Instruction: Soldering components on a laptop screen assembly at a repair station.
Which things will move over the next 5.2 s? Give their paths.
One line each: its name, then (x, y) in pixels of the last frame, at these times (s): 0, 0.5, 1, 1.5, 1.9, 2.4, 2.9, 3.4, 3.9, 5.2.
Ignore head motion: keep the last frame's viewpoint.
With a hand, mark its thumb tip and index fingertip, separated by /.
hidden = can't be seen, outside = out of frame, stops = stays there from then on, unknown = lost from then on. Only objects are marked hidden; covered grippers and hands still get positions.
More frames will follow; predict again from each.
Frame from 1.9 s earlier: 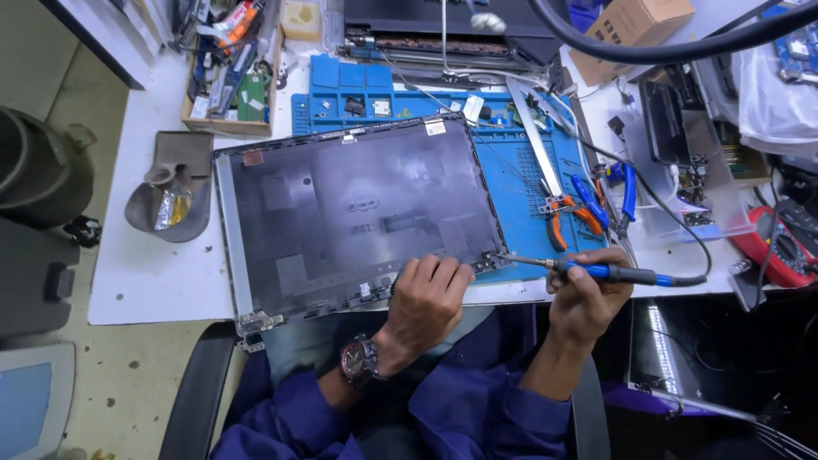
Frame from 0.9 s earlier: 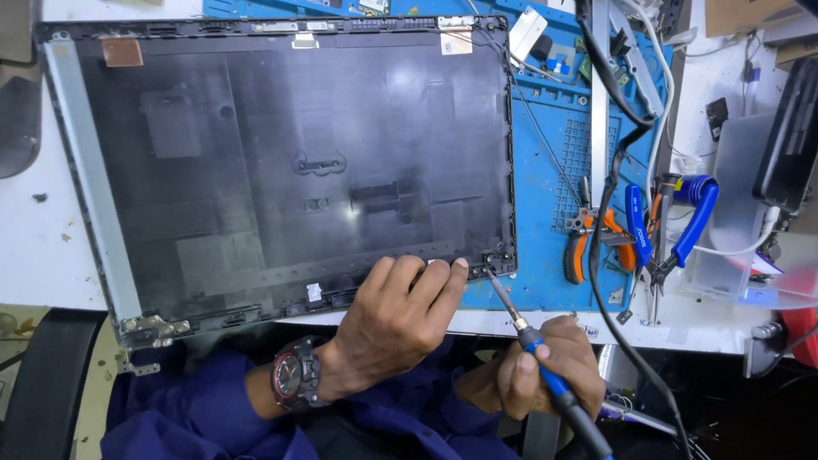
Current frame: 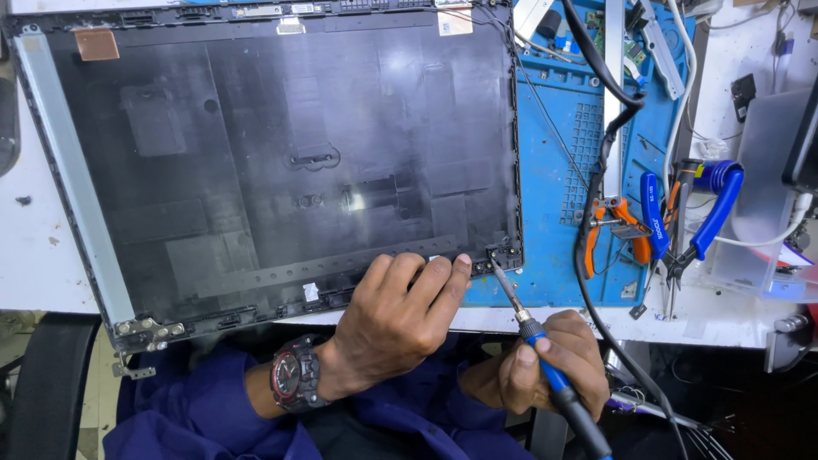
blue and black soldering iron: (552, 372) (557, 371) (561, 366) (572, 370) (570, 369) (594, 376) (609, 352) (590, 359) (598, 356) (597, 353)
right hand: (533, 348)/(542, 349) (540, 347)/(551, 348) (542, 344)/(556, 343) (554, 347)/(566, 349) (548, 343)/(562, 345) (573, 353)/(595, 357) (596, 353)/(609, 338) (576, 345)/(583, 340) (586, 344)/(595, 340) (590, 337)/(597, 337)

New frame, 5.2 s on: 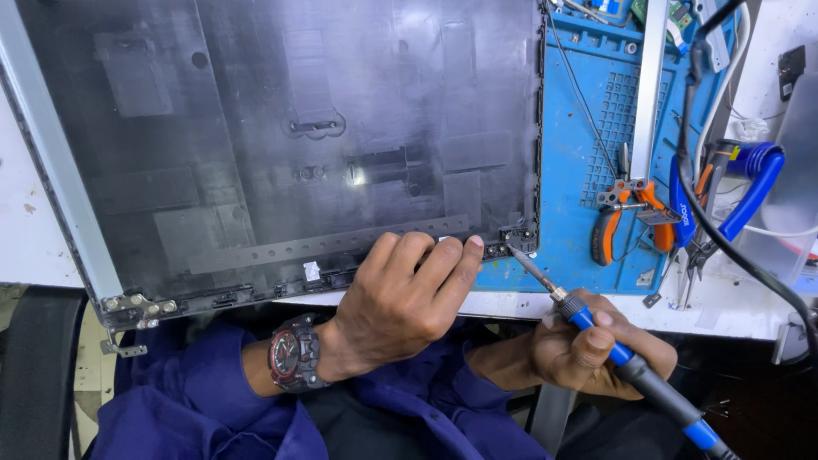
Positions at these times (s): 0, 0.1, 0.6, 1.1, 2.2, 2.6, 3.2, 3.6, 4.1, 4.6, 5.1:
blue and black soldering iron: (615, 349) (614, 349) (632, 345) (616, 359) (581, 359) (582, 362) (574, 370) (569, 363) (550, 364) (615, 362) (608, 349)
right hand: (610, 332)/(614, 330) (606, 330)/(612, 329) (626, 327)/(627, 326) (605, 335)/(617, 338) (573, 336)/(591, 339) (576, 339)/(590, 341) (572, 353)/(584, 352) (563, 347)/(576, 347) (542, 339)/(556, 349) (613, 337)/(620, 343) (603, 327)/(612, 332)

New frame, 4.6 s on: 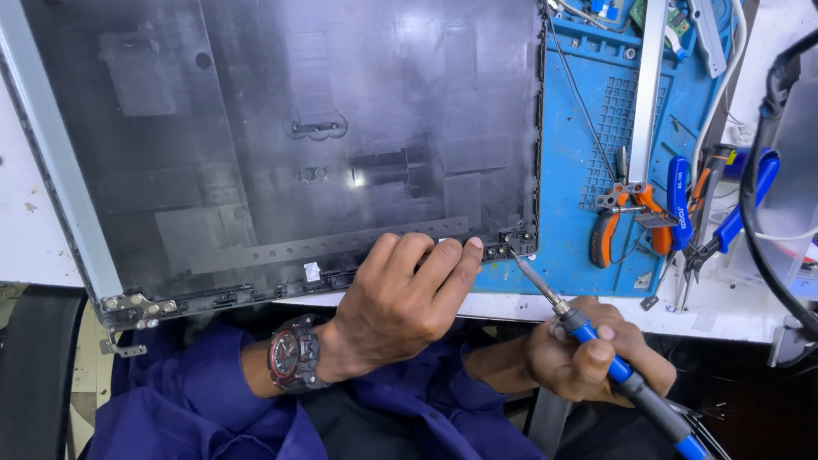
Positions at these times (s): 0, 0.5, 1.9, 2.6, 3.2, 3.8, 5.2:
blue and black soldering iron: (611, 363) (604, 350) (618, 339) (612, 342) (618, 339) (610, 339) (624, 344)
right hand: (609, 338)/(616, 344) (599, 329)/(608, 333) (612, 312)/(613, 321) (606, 315)/(609, 323) (613, 311)/(612, 320) (604, 311)/(604, 320) (612, 337)/(625, 330)

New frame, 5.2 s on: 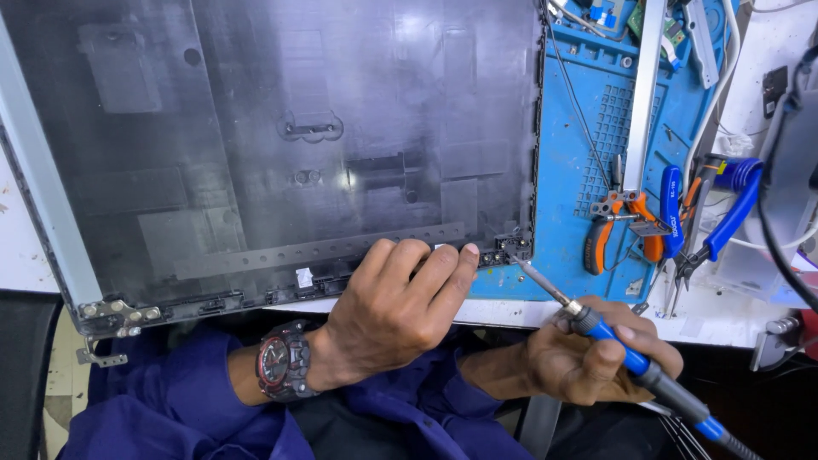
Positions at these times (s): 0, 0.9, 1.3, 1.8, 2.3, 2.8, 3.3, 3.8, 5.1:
blue and black soldering iron: (626, 355) (638, 361) (639, 339) (635, 326) (639, 322) stops
left hand: (472, 250)/(462, 256) (469, 251)/(454, 262) (465, 252)/(449, 267) (462, 254)/(446, 270) (460, 256)/(447, 268) (461, 254)/(448, 265) (459, 253)/(447, 265) (459, 252)/(444, 268) (464, 245)/(457, 251)
right hand: (615, 348)/(626, 340) (631, 351)/(640, 342) (632, 329)/(634, 322) (626, 317)/(627, 311) (627, 315)/(630, 308) (629, 313)/(633, 306) (627, 312)/(634, 305) (627, 312)/(635, 304) (643, 308)/(659, 303)

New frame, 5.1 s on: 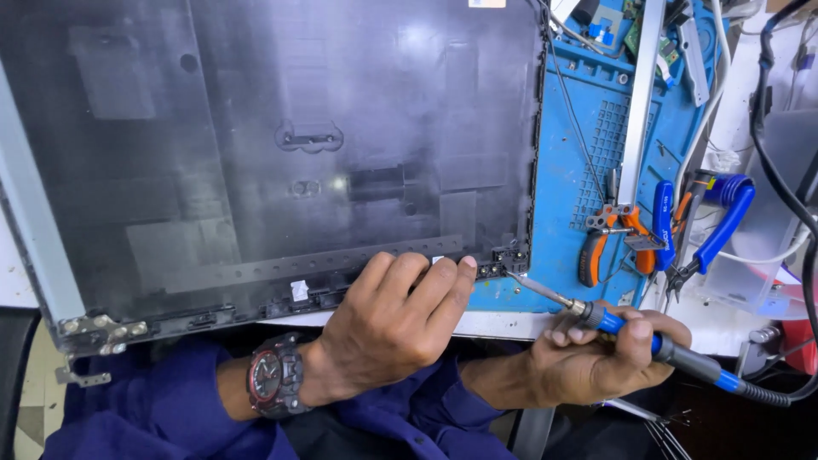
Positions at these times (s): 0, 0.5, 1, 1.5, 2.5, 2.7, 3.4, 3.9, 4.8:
blue and black soldering iron: (635, 335) (633, 330) (632, 331) (630, 333) (592, 370) (599, 377) (592, 374) (591, 375) (585, 388)
black laptop screen back cover: (285, 144) (287, 142) (287, 140) (290, 140) (298, 140) stops
left hand: (468, 263)/(460, 269) (475, 258)/(469, 261) (475, 256)/(467, 262) (476, 256)/(468, 261) (481, 256)/(474, 260) stops
right hand: (642, 325)/(657, 320) (648, 316)/(625, 320) (644, 314)/(630, 320) (643, 320)/(636, 328) (619, 359)/(603, 355) (619, 364)/(608, 358) (602, 370)/(599, 362) (601, 374)/(599, 364) (607, 393)/(601, 382)

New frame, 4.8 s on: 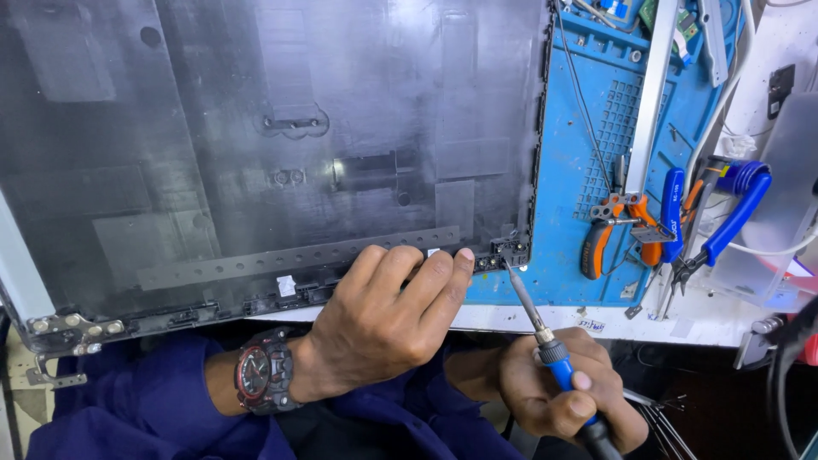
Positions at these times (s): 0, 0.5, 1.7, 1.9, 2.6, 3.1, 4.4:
blue and black soldering iron: (574, 395) (606, 382) (602, 361) (611, 368) (614, 367) (612, 358) (598, 401)
left hand: (468, 253)/(458, 262) (468, 251)/(459, 262) (463, 253)/(449, 268) (463, 254)/(449, 266) (459, 253)/(440, 273) stops
right hand: (596, 403)/(591, 389) (616, 388)/(622, 378) (607, 369)/(614, 356) (617, 371)/(622, 362) (625, 364)/(626, 358) (623, 354)/(628, 353) (616, 408)/(623, 397)

